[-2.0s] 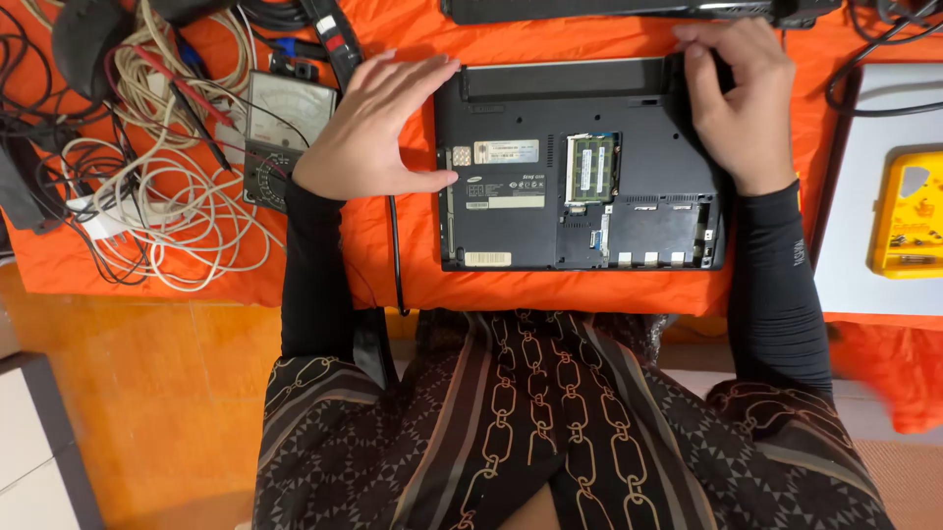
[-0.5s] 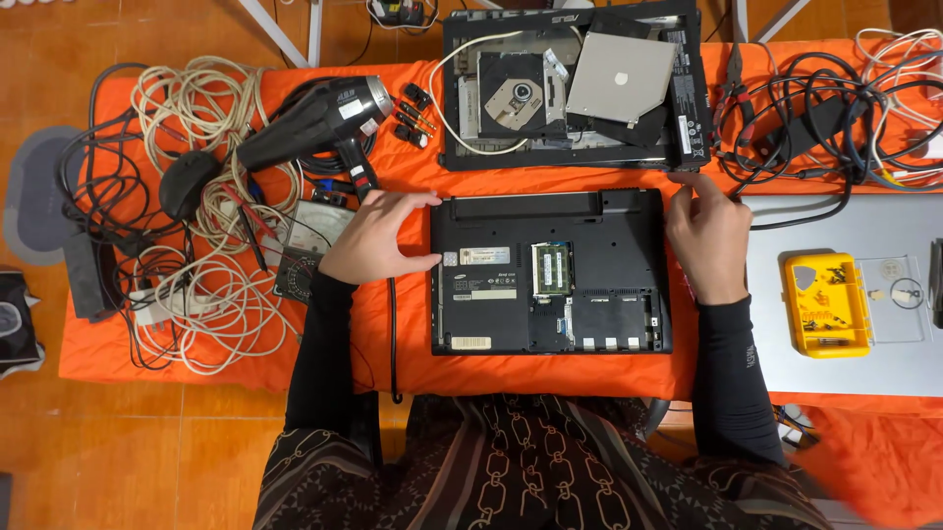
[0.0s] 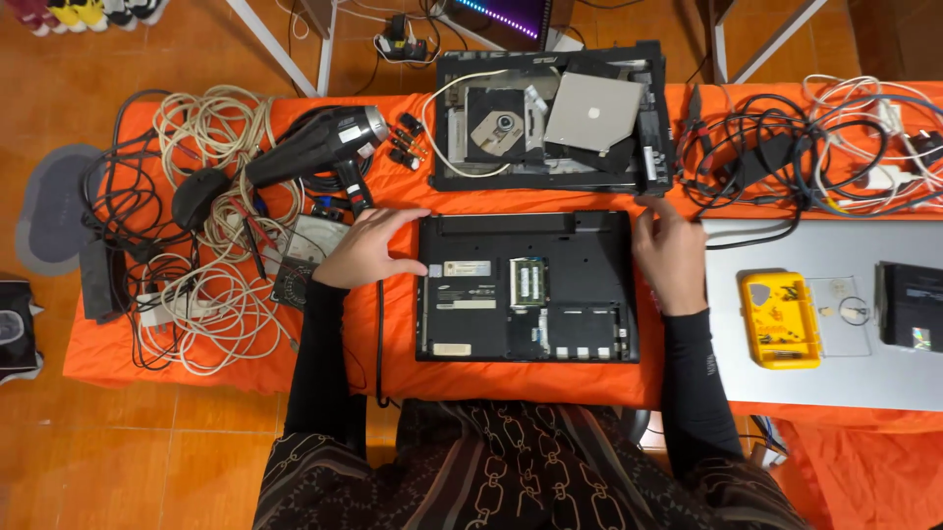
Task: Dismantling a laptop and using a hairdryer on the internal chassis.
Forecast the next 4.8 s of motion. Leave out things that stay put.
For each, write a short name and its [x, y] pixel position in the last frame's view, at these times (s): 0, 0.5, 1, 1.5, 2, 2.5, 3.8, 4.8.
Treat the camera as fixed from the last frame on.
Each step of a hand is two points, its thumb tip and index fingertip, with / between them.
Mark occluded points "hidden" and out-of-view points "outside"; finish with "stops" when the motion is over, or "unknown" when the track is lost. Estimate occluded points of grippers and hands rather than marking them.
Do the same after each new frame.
left hand: [426, 274]/[427, 213] [418, 270]/[415, 207] [418, 264]/[417, 201] [418, 262]/[425, 206] [423, 267]/[427, 190] [422, 265]/[430, 197] [420, 264]/[419, 204] [421, 262]/[422, 203]
right hand: [649, 210]/[642, 198] [619, 219]/[625, 211] [613, 213]/[620, 210] [628, 186]/[634, 186] [638, 190]/[639, 188] [633, 197]/[636, 193] [612, 216]/[619, 203] [611, 215]/[617, 202]

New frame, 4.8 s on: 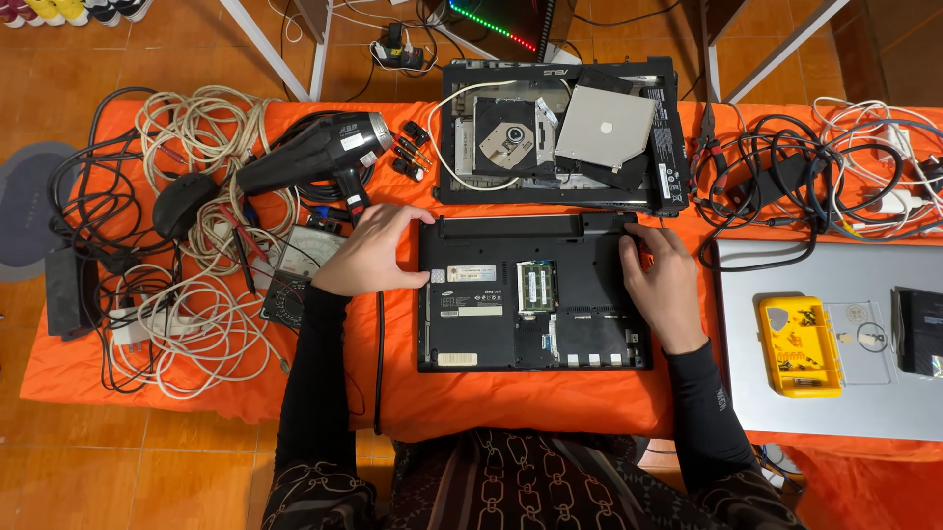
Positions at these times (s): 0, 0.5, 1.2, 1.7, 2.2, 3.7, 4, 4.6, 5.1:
right hand: [625, 240]/[629, 226] [625, 238]/[631, 224] [622, 239]/[628, 226] [627, 238]/[632, 227] [602, 247]/[607, 226] [549, 269]/[552, 239] stops

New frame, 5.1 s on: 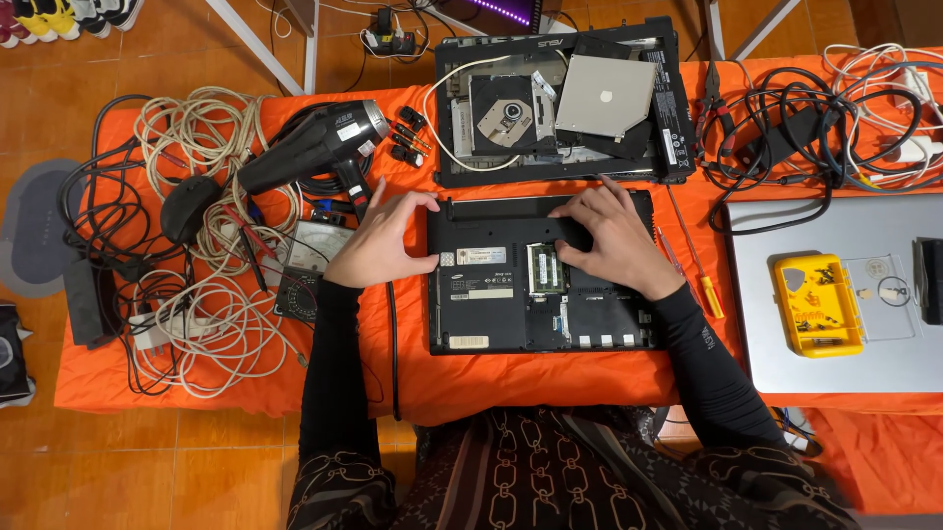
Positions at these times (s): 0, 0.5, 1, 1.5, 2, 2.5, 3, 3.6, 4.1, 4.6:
black Samsung laptop bottom cover: [542, 274] [546, 272] [547, 272] [545, 273] [545, 274] [545, 271] [544, 272] [547, 265] [557, 257] [549, 256]
left hand: [438, 262]/[433, 208] [440, 261]/[435, 206] [440, 264]/[442, 196] [437, 261]/[443, 195] [440, 260]/[446, 194] [438, 258]/[445, 198] [438, 258]/[442, 199] [445, 260]/[446, 203] [437, 284]/[427, 262] [448, 294]/[438, 286]
right hand: [560, 248]/[559, 219] [558, 250]/[561, 220] [557, 248]/[560, 218] [558, 248]/[561, 219] [556, 249]/[557, 219] [556, 247]/[555, 219] [557, 244]/[559, 215] [672, 229]/[674, 205] [648, 301]/[681, 272] [646, 297]/[670, 298]

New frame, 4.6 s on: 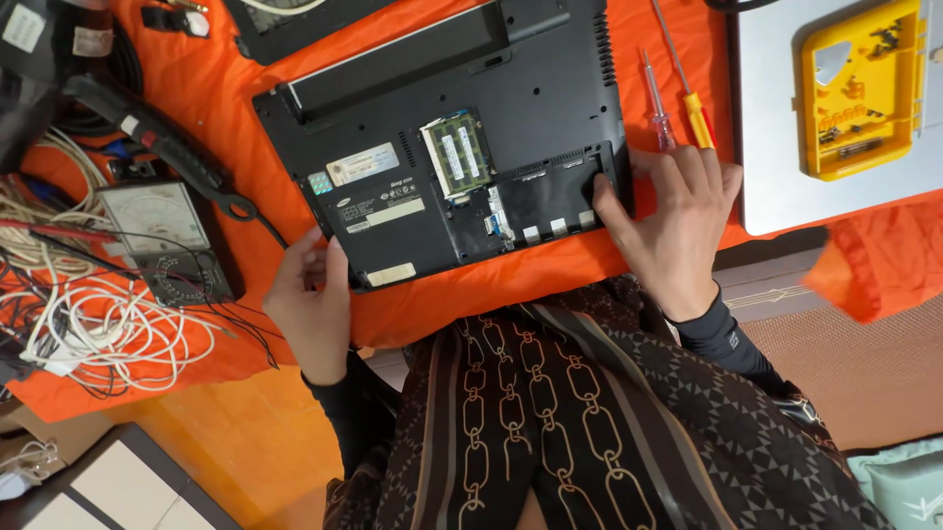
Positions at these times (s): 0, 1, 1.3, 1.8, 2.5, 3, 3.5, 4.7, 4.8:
black Samsung laptop bottom cover: [454, 152] [447, 140] [455, 142] [462, 174] [464, 167] [460, 166] [449, 172] [470, 190] [476, 186]
left hand: [335, 242]/[321, 230] [319, 232]/[309, 221] [314, 231]/[320, 219] [324, 243]/[330, 228] [315, 248]/[310, 226] [315, 253]/[314, 226] [302, 244]/[309, 220] [313, 201]/[311, 229] [312, 184]/[310, 226]
right hand: [600, 182]/[634, 175] [617, 187]/[636, 171] [626, 190]/[646, 179] [382, 324]/[347, 294] [372, 315]/[340, 285] [360, 341]/[323, 311] [349, 333]/[311, 308] [586, 16]/outside [589, 16]/[648, 8]

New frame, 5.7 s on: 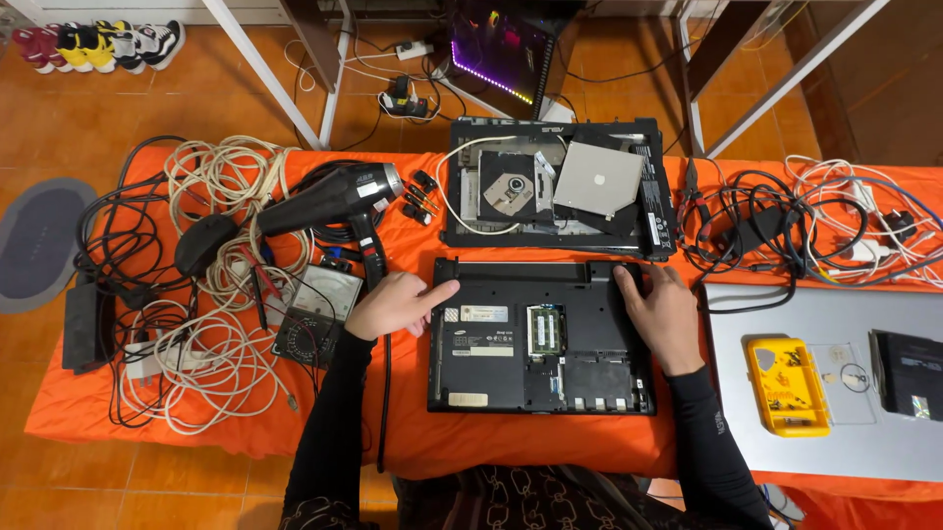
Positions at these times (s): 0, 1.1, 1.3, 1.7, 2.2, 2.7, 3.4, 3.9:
left hand: [454, 287]/[421, 323] [449, 280]/[423, 318] [449, 274]/[423, 317] [445, 266]/[424, 311] [446, 261]/[421, 310] [433, 255]/[419, 290] [437, 258]/[435, 258] [433, 256]/[436, 246]

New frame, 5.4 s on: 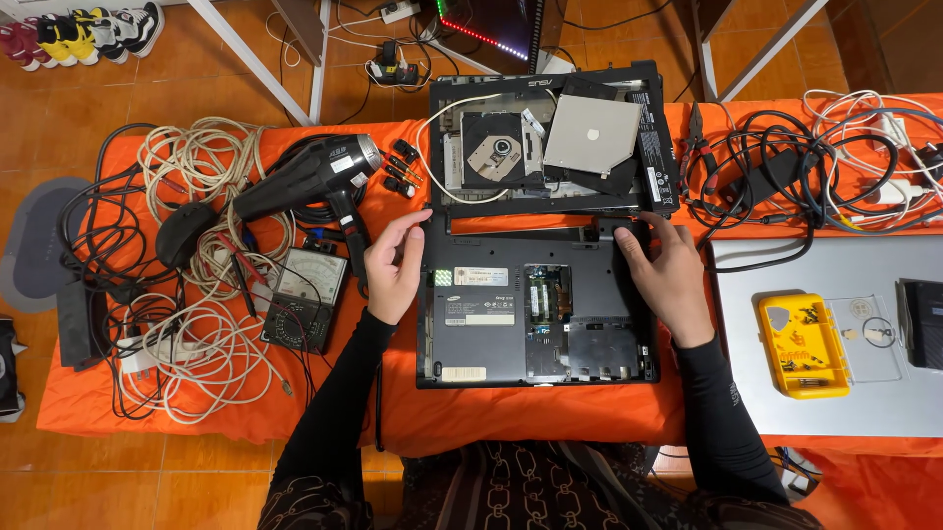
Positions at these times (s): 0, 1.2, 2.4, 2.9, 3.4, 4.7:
right hand: [619, 232]/[647, 215] [623, 237]/[651, 219] [625, 237]/[650, 231] [628, 241]/[659, 261] [632, 238]/[658, 247] [648, 250]/[655, 247]

